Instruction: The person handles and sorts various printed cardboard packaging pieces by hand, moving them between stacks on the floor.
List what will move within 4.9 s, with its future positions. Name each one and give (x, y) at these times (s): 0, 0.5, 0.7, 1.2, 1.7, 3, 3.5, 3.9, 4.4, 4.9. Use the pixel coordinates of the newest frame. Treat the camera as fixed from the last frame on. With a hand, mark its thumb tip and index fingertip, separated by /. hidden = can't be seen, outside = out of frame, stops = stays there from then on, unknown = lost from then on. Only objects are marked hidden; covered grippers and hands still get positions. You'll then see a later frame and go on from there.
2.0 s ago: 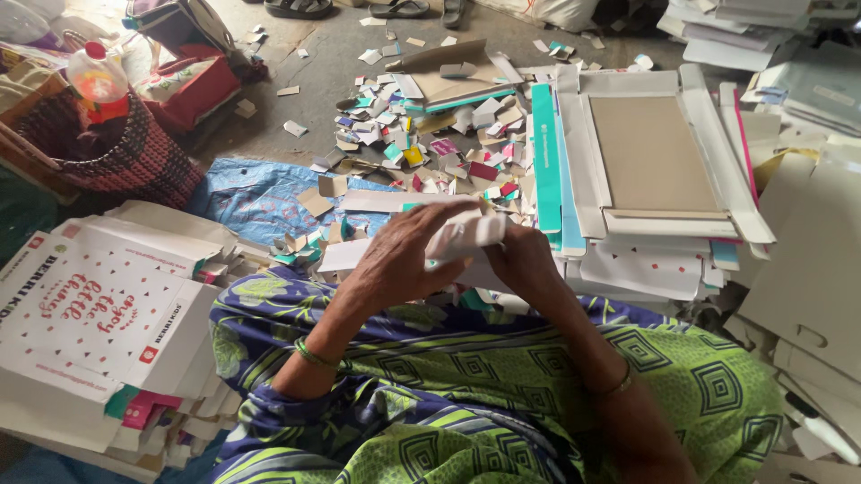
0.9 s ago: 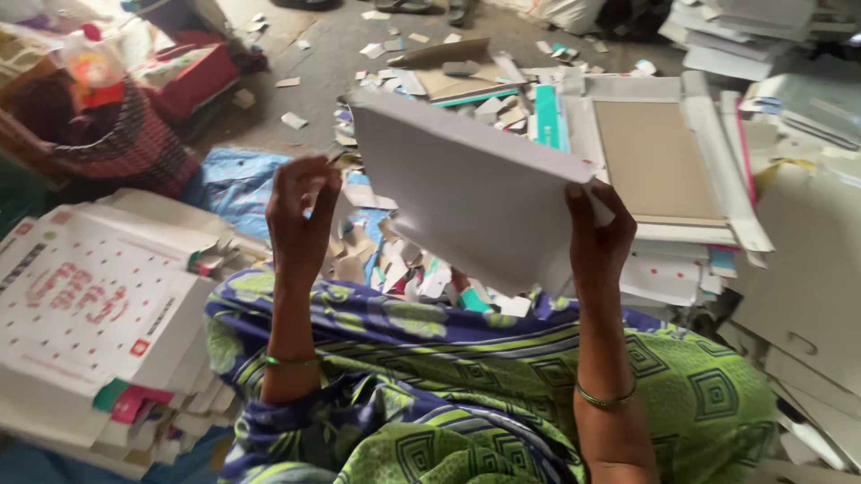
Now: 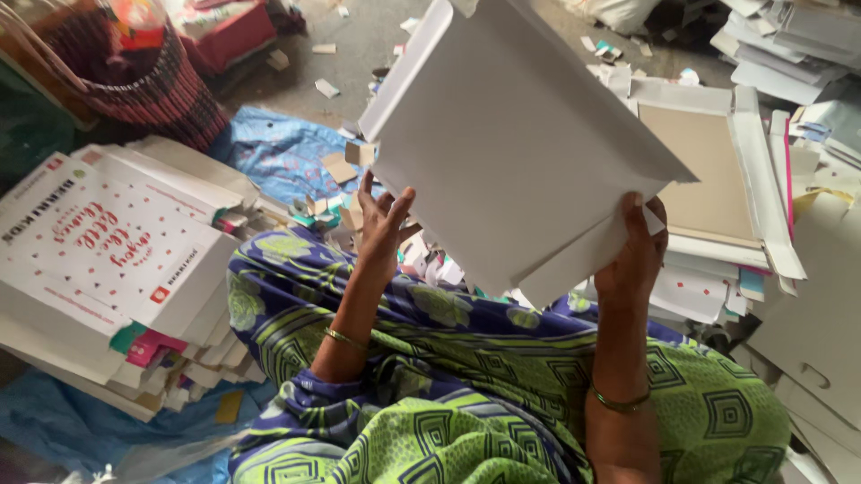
white dotted Berri Kids carton: (504, 148) (514, 145) (504, 136) (497, 151) (523, 180) (509, 171) (475, 186) (469, 208) (417, 165) (513, 268)
left hand: (409, 197)/(373, 177) (390, 203)/(396, 187) (375, 193)/(374, 176) (382, 197)/(377, 175) (380, 206)/(376, 184) (376, 154)/(375, 139) (368, 158)/(340, 158) (306, 168)/(332, 158) (424, 182)/(436, 78) (445, 284)/(523, 277)
right hand: (634, 197)/(634, 187) (639, 203)/(628, 208) (644, 194)/(655, 194) (581, 200)/(654, 164) (658, 208)/(663, 205) (628, 210)/(641, 193) (606, 218)/(594, 202) (521, 249)/(516, 229) (492, 262)/(506, 203) (528, 293)/(541, 204)

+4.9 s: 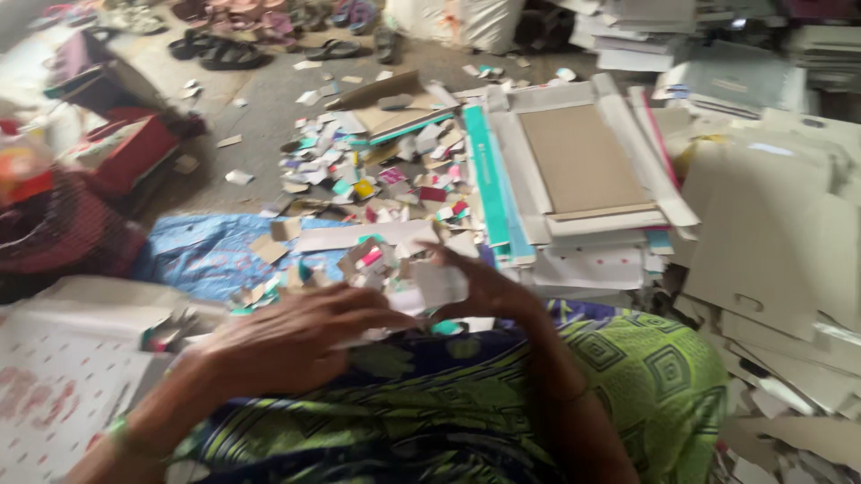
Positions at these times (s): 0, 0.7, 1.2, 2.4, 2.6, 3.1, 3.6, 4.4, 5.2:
white dotted Berri Kids carton: (404, 309) (339, 285) (348, 273) (392, 194) (397, 185) (366, 195) (356, 177) (308, 170) (287, 220)
left hand: (333, 349)/(404, 319) (283, 323)/(277, 232) unknown
right hand: (433, 325)/(419, 240) (430, 280)/(416, 268) (428, 286)/(417, 262) (501, 231)/(505, 211) (502, 220)/(507, 204) (528, 218)/(510, 192) (486, 241)/(432, 222) (442, 254)/(446, 232) (459, 246)/(457, 238)

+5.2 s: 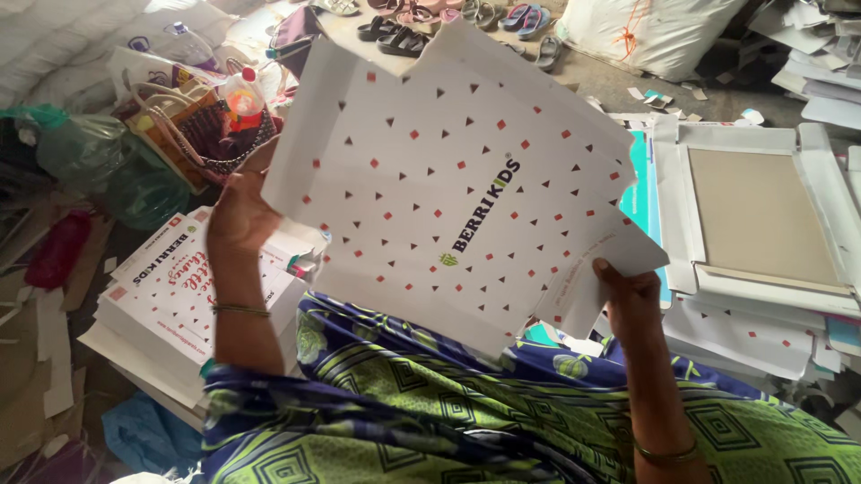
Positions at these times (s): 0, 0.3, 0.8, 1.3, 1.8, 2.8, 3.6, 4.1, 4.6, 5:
white dotted Berri Kids carton: (457, 195) (451, 213) (470, 215) (307, 125) (172, 284) (184, 288) (255, 281) stops
brown carton with white flaps: (763, 215) (763, 215) (763, 215) (763, 215) (763, 215) (763, 215) (763, 215) (763, 215) (745, 196) (754, 197)
left hand: (238, 181)/(283, 148) (309, 210)/(308, 179) (324, 203)/(321, 194) (236, 223)/(225, 214) (238, 314)/(223, 322) (281, 299)/(306, 288) (484, 254)/(490, 247) (512, 294)/(522, 288) (500, 276)/(508, 268) (463, 251)/(448, 236)
right hand: (599, 265)/(599, 257) (597, 269)/(602, 255) (617, 265)/(628, 245) (645, 261)/(652, 242) (609, 272)/(610, 264) (604, 270)/(605, 262) (556, 283)/(554, 275) (613, 264)/(615, 256) outside (849, 276)/outside

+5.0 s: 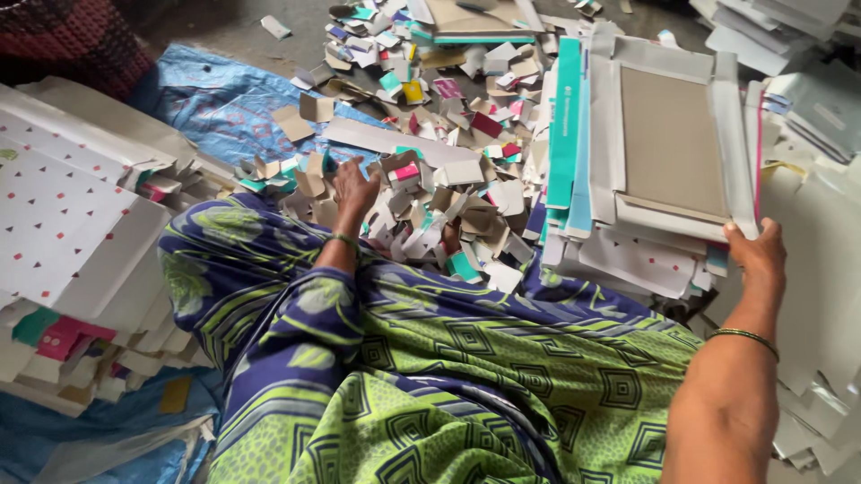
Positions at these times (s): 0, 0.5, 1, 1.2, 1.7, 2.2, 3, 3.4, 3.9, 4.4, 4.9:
brown carton with white flaps: (673, 141) (658, 138) (655, 131) (658, 136) (666, 145) (650, 138) (658, 139) (653, 137) (638, 151) (639, 148) (638, 141)
long white cardboard strip: (397, 145) (397, 145) (393, 151) (392, 172) (400, 221) (400, 221) (393, 187) (408, 189) stops
left hand: (381, 175)/(364, 156) (433, 154)/(439, 124) (453, 173)/(450, 171) (452, 193)/(451, 193) (473, 177)/(465, 155) (490, 206)/(498, 188) (476, 244)/(492, 217) (430, 160)/(426, 135) (445, 164)/(426, 126) (443, 185)/(438, 152) (447, 171)/(441, 137)
right hand: (724, 220)/(770, 215) (711, 226)/(750, 220) (698, 225)/(731, 218) (697, 230)/(731, 222) (697, 236)/(733, 227) (691, 238)/(727, 224) (684, 229)/(721, 220) (675, 233)/(707, 224) (672, 267)/(696, 242) (678, 263)/(693, 241) (671, 258)/(701, 236)

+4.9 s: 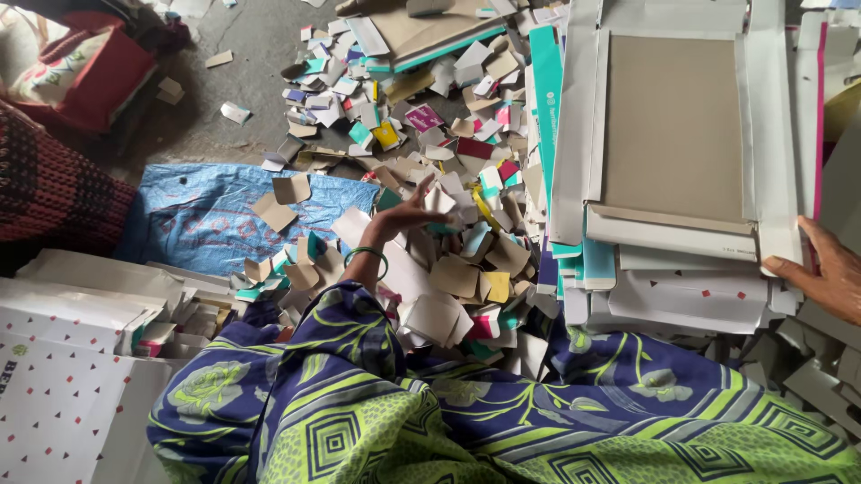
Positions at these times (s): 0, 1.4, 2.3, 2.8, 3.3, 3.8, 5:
brown carton with white flaps: (675, 128) (675, 122) (668, 115) (666, 123) (661, 121) (671, 129) (440, 283)
long white cardboard strip: (393, 269) (393, 269) (393, 269) (393, 269) (396, 287) (367, 321) (367, 321)
left hand: (445, 221)/(432, 177) (478, 223)/(466, 195) (444, 294)/(446, 277) (388, 271)/(380, 258) (400, 274)/(361, 254) (402, 272)/(388, 258) (413, 288)/(432, 256)
right hand: (764, 258)/(804, 216) (765, 260)/(813, 216) (761, 230)/(800, 212) (744, 233)/(811, 190) (748, 231)/(808, 185) (791, 217)/(836, 171) (706, 362)/(704, 350)

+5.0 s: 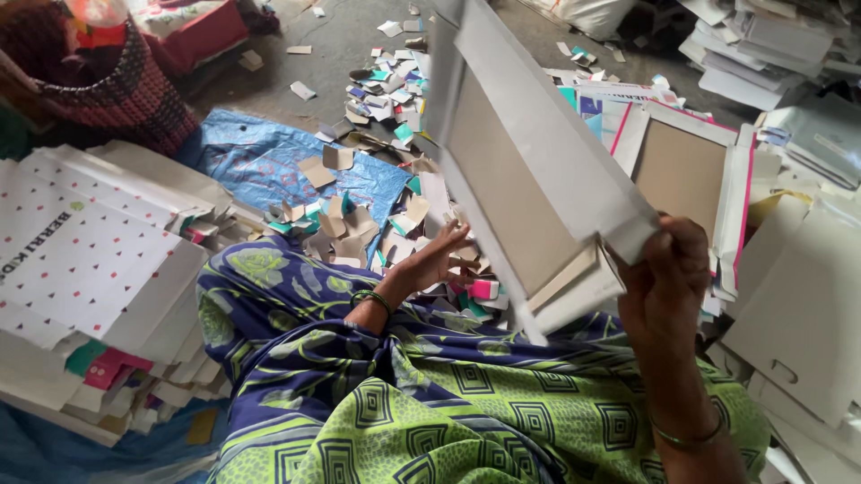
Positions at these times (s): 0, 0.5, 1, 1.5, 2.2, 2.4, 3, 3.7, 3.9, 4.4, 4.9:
brown carton with white flaps: (518, 181) (430, 155) (527, 211) (538, 182) (547, 157) (579, 147) (519, 138) (569, 165) (571, 160) (571, 158) (590, 153)
left hand: (460, 227)/(466, 223) (379, 183)/(352, 181) (433, 210)/(388, 172) (382, 174)/(384, 167) (386, 168)/(381, 155) (393, 184)/(382, 173) (407, 201)/(417, 197) (413, 206)/(426, 204) (413, 205)/(425, 201) (388, 189)/(379, 178) (523, 203)/(525, 145)
right hand: (660, 239)/(661, 227) (571, 240)/(566, 224) (573, 244)/(587, 224) (597, 238)/(600, 232) (617, 228)/(620, 220) (633, 225)/(641, 209) (558, 238)/(563, 222) (627, 228)/(632, 213) (627, 228)/(636, 215) (621, 232)/(630, 214) (610, 233)/(605, 232)

